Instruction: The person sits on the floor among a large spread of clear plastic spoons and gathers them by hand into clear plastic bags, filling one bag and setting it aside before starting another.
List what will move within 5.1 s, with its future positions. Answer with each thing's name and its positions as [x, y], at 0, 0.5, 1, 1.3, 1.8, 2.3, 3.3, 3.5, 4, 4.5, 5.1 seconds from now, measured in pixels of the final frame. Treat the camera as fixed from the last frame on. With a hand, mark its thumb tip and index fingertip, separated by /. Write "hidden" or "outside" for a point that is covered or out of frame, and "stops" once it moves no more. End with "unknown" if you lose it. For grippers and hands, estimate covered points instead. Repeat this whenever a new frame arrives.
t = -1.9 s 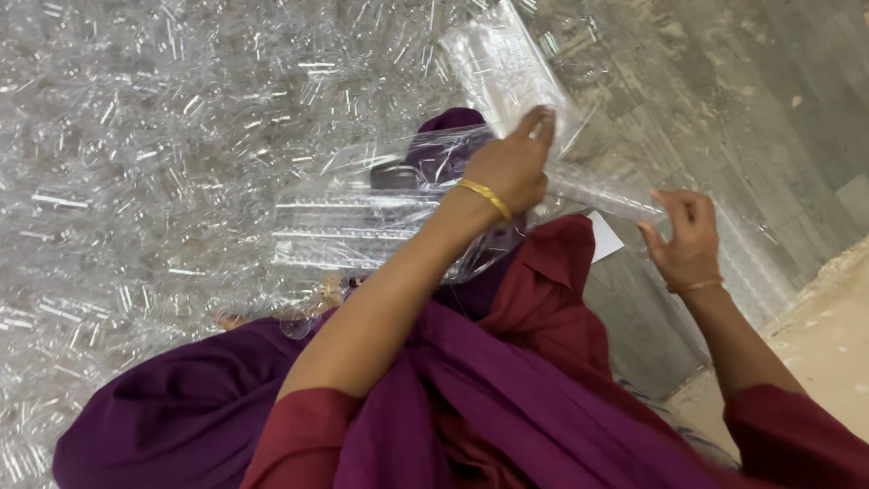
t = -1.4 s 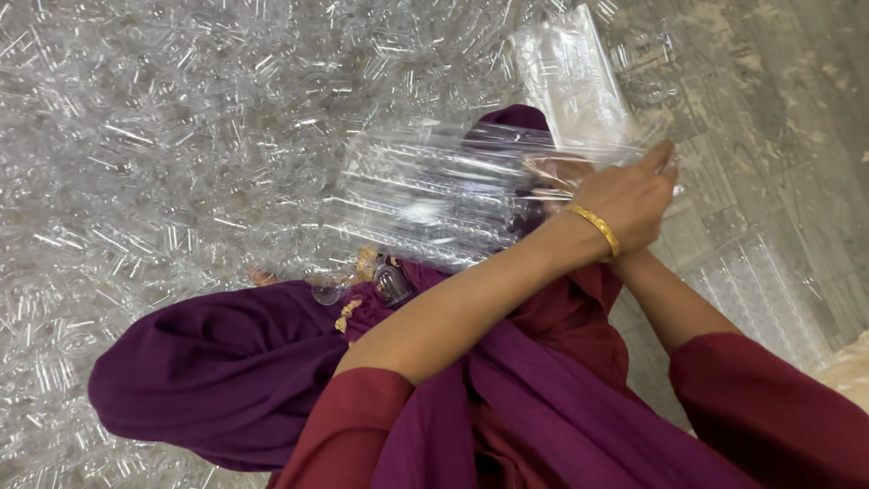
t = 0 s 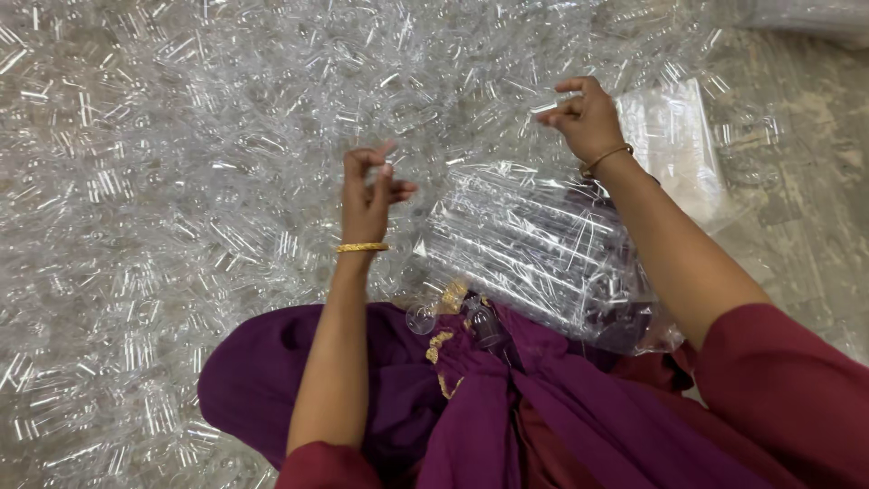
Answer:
stack of small clear plastic cups: [390, 166] [405, 161] [418, 149] [408, 152] [391, 156] [343, 194] [330, 190] [309, 189] [354, 164] [315, 162] [280, 164]
left hand: [391, 166]/[378, 146] [413, 185]/[399, 138] [424, 177]/[401, 140] [415, 177]/[389, 133] [390, 172]/[373, 128] [357, 211]/[322, 179] [344, 216]/[311, 180] [323, 213]/[286, 178] [359, 212]/[336, 172] [323, 208]/[288, 173] [295, 209]/[255, 182]
right hand: [547, 116]/[545, 92] [492, 96]/[485, 72] [443, 124]/[450, 121] [434, 114]/[439, 119] [447, 116]/[444, 100] [471, 134]/[473, 110] [399, 114]/[393, 112] [399, 144]/[399, 131] [370, 114]/[368, 102] [381, 68]/[378, 53] [331, 136]/[306, 104]

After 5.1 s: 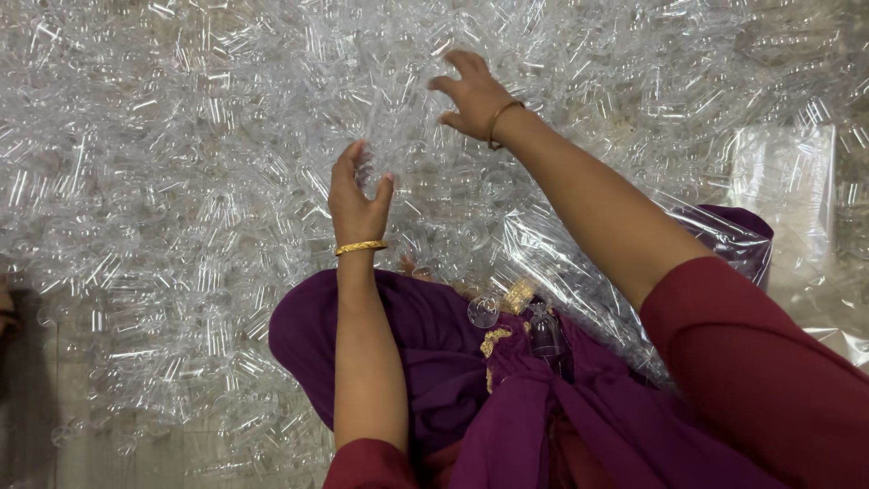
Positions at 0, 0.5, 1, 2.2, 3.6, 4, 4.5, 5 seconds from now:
clear plastic bag of stacked cups: [595, 281] [595, 281] [595, 281] [595, 281] [595, 281] [595, 281] [595, 281] [596, 260]
stack of small clear plastic cups: [387, 129] [441, 150] [521, 134] [602, 48] [657, 34] [595, 70] [630, 89] outside
left hand: [390, 177]/[360, 141] [411, 210]/[399, 164] [486, 178]/[477, 136] [545, 147]/[531, 68] [476, 88]/[467, 35] [499, 112]/[513, 115] [570, 126]/[584, 147] [852, 385]/outside
right hand: [440, 110]/[426, 72] [490, 118]/[480, 87] [487, 193]/[485, 159] [546, 132]/[562, 104] [601, 95]/[630, 54] [583, 98]/[623, 44] [614, 167]/[635, 124] outside

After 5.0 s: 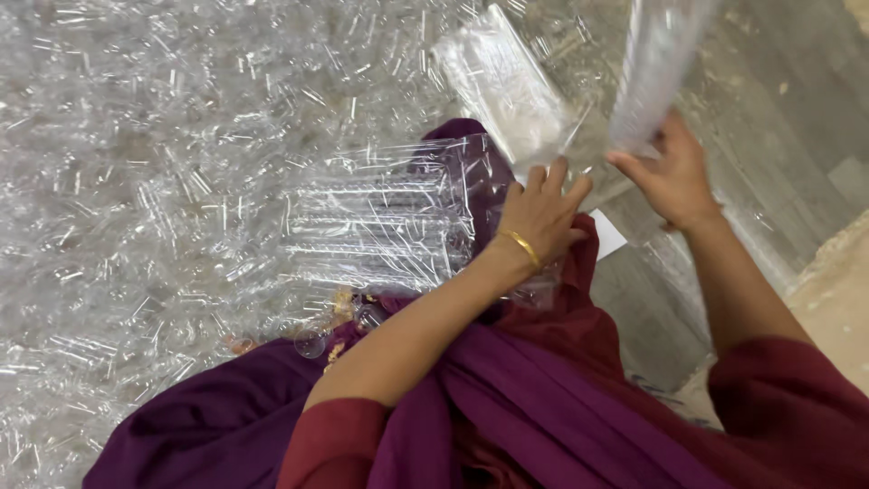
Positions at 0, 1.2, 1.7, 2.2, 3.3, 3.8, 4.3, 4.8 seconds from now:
clear plastic bag of stacked cups: [401, 224] [417, 206] [446, 183] [545, 103] [615, 184] [732, 258] [740, 267] [740, 267]
stack of small clear plastic cups: [659, 68] [382, 161] hidden hidden hidden hidden hidden hidden
empty clear plastic bag: hidden hidden hidden hidden hidden [608, 172] [608, 172] [587, 115]
left hand: [571, 207]/[573, 177] [598, 172]/[594, 153] unknown
right hand: [609, 156]/[636, 114] [487, 184]/[484, 147] [602, 150]/[616, 94] [654, 143]/[670, 68] [641, 216]/[662, 203] [742, 284]/[700, 285] [720, 296]/[690, 299] [560, 135]/[565, 140]

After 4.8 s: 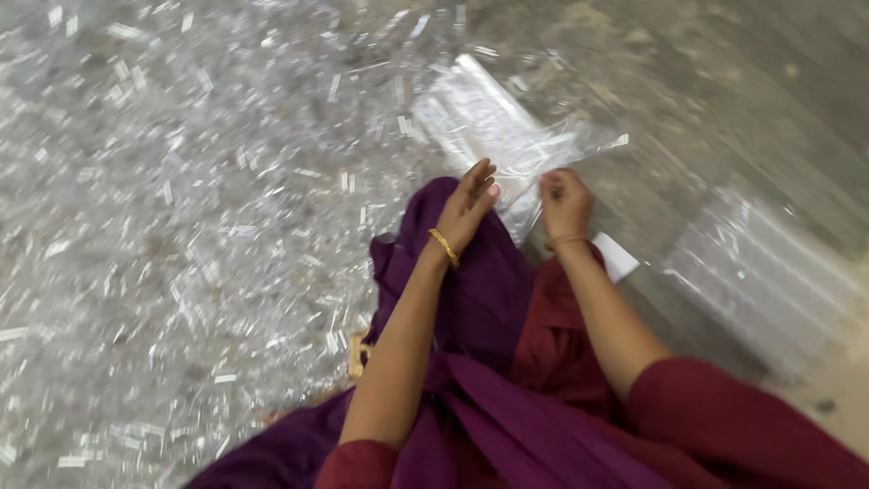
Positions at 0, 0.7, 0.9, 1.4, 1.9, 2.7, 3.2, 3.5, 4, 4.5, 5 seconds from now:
empty clear plastic bag: [550, 160] [219, 366] [226, 367] [230, 342] [159, 368] [175, 349] [274, 309] [375, 314] outside outside outside
left hand: [493, 191]/[486, 161] [198, 389]/[207, 366] [201, 379]/[208, 360] [204, 379]/[205, 370] [178, 352]/[134, 350] [238, 346]/[197, 291] [397, 368]/[394, 308] [147, 268]/[154, 266] [114, 378]/[83, 366] [165, 353]/[129, 343] [178, 375]/[154, 363]
right hand: [535, 176]/[542, 179] [258, 278]/[263, 252] [249, 294]/[251, 272] [236, 264]/[253, 267] [211, 318]/[229, 316] [258, 321]/[228, 325] [175, 268]/[154, 216] [187, 365]/[170, 344] outside [264, 306]/[254, 294] [197, 296]/[184, 286]

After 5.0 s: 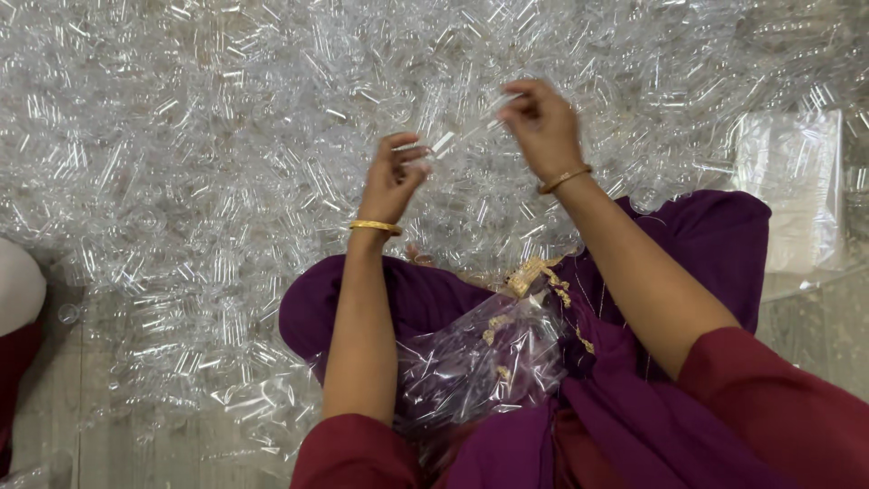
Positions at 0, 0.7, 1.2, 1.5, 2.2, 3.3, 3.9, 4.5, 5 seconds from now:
stack of small clear plastic cups: [434, 149] [461, 163] [463, 145] [420, 143] [423, 140] [438, 128] [463, 131] [456, 52] [554, 76]
left hand: [428, 169]/[414, 143] [460, 191]/[456, 144] [457, 176]/[446, 142] [427, 173]/[411, 143] [423, 185]/[408, 152] [432, 192]/[423, 148] [424, 193]/[417, 148] [465, 142]/[441, 95] [546, 170]/[528, 94]
right hand: [501, 121]/[500, 104] [501, 140]/[494, 120] [502, 118]/[495, 98] [454, 121]/[455, 94] [444, 146]/[446, 111] [519, 91]/[501, 66] [543, 96]/[542, 77] [549, 121]/[556, 88] [564, 178]/[578, 137]

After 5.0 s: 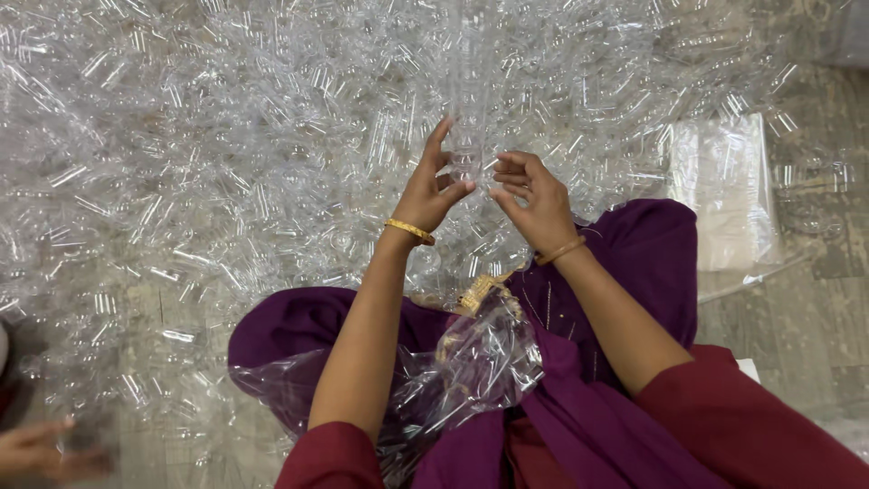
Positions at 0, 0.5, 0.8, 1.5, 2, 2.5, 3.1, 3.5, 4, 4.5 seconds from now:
stack of small clear plastic cups: [468, 102] [538, 111] [562, 120] [486, 91] [460, 64] [501, 110] [529, 111] [550, 111] [557, 129] [594, 147]
left hand: [473, 189]/[449, 120] [499, 209]/[498, 137] [504, 218]/[513, 145] [475, 185]/[460, 110] [484, 120]/[435, 49] [505, 186]/[479, 108] [499, 205]/[496, 134] [498, 215]/[505, 145] [491, 219]/[509, 155] [564, 211]/[560, 150]
right hand: [489, 195]/[498, 156] [525, 215]/[527, 179] [552, 194]/[588, 133] [594, 117]/[590, 108] [525, 159]/[527, 118] [521, 195]/[528, 161] [523, 217]/[522, 187] [542, 194]/[573, 131] [588, 146]/[626, 94] [567, 207]/[587, 153]

